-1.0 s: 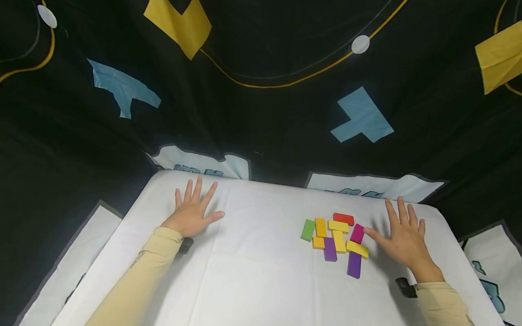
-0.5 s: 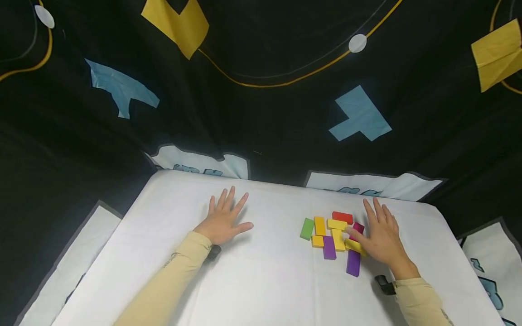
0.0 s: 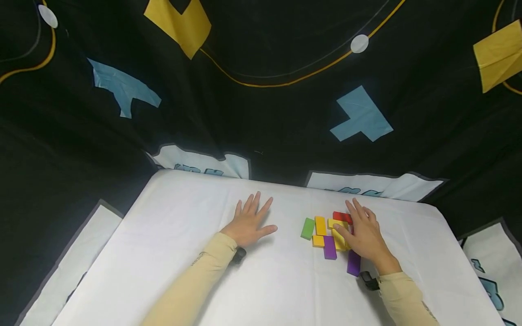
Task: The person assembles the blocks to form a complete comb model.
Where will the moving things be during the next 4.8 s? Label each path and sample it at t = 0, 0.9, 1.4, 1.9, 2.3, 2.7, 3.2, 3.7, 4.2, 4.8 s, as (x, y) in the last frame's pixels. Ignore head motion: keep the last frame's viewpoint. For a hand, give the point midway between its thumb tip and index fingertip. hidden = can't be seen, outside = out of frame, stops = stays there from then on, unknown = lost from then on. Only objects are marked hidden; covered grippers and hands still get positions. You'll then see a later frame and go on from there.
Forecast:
green rectangular block: (308, 228) (308, 228) (310, 229) (303, 228) (288, 223) (276, 219) stops
orange-yellow rectangular block: (321, 225) (321, 225) (321, 225) (321, 225) (319, 224) (319, 223) (319, 221) (311, 207) (295, 195) (284, 196)
left hand: (267, 211) (300, 225) (303, 230) (299, 229) (283, 222) (272, 217) stops
right hand: (333, 213) (313, 221) (313, 225) (314, 224) (312, 223) (311, 222) (311, 221) (303, 207) (289, 195) (276, 196)

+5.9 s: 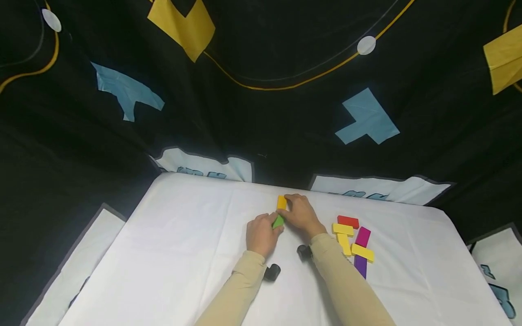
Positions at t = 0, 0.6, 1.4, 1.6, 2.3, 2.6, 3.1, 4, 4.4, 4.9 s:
left hand: (274, 218) (274, 219) (275, 219) (274, 219) (269, 208) (273, 207) stops
right hand: (275, 202) (277, 201) (277, 202) (277, 201) (307, 206) (319, 220) (335, 238) (335, 245) stops

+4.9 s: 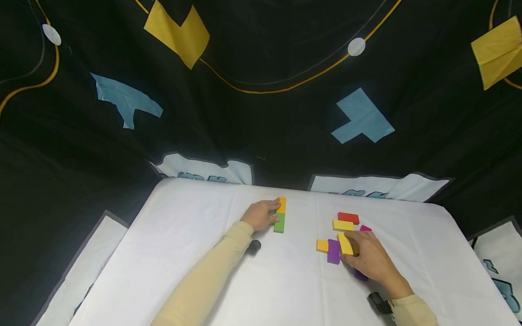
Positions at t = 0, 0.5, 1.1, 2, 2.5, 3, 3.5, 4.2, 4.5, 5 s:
yellow rectangular block: (345, 244) (342, 239) (327, 240) (302, 240) (289, 244) (280, 245) (279, 244) stops
right hand: (336, 244) (334, 240) (319, 241) (293, 242) (280, 245) (271, 244) stops

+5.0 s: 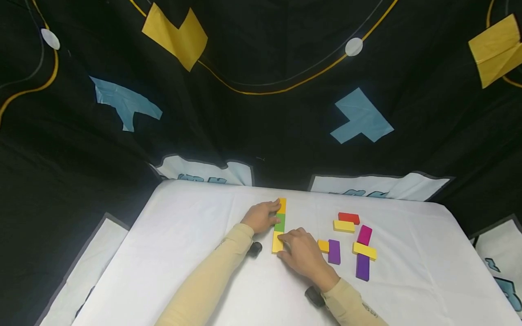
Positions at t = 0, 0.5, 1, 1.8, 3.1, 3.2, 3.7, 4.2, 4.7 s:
small orange-yellow square block: (323, 245) (323, 245) (323, 245) (323, 245) (318, 246) (317, 246) (317, 247) (317, 245) (309, 246)
right hand: (272, 244) (272, 245) (274, 243) (318, 236) (311, 249) (310, 246) (307, 246) (307, 245) (299, 246)

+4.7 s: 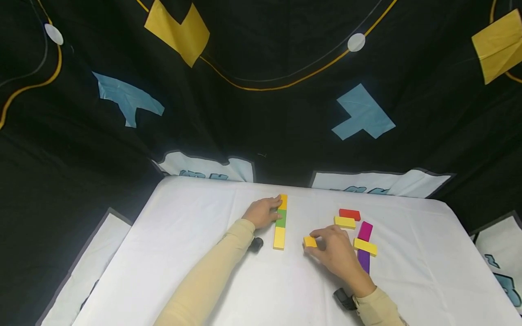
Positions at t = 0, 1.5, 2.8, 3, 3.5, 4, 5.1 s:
small orange-yellow square block: (310, 242) (284, 252) (280, 259) (279, 259) (278, 256) stops
right hand: (300, 242) (275, 252) (274, 258) (275, 261) (273, 258) (273, 256) (291, 242)

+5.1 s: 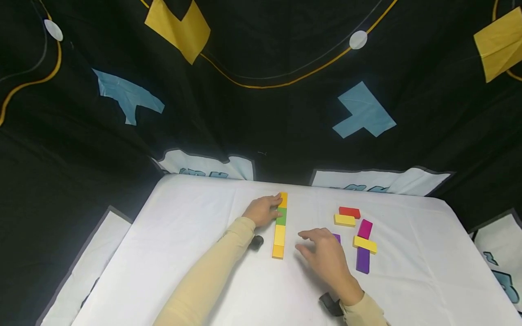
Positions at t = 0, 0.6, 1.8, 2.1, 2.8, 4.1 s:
purple rectangular block: (336, 241) (336, 241) (336, 241) (336, 241) (334, 245) (319, 250)
right hand: (291, 240) (317, 233) (328, 238) (326, 242) (326, 243) (308, 248)

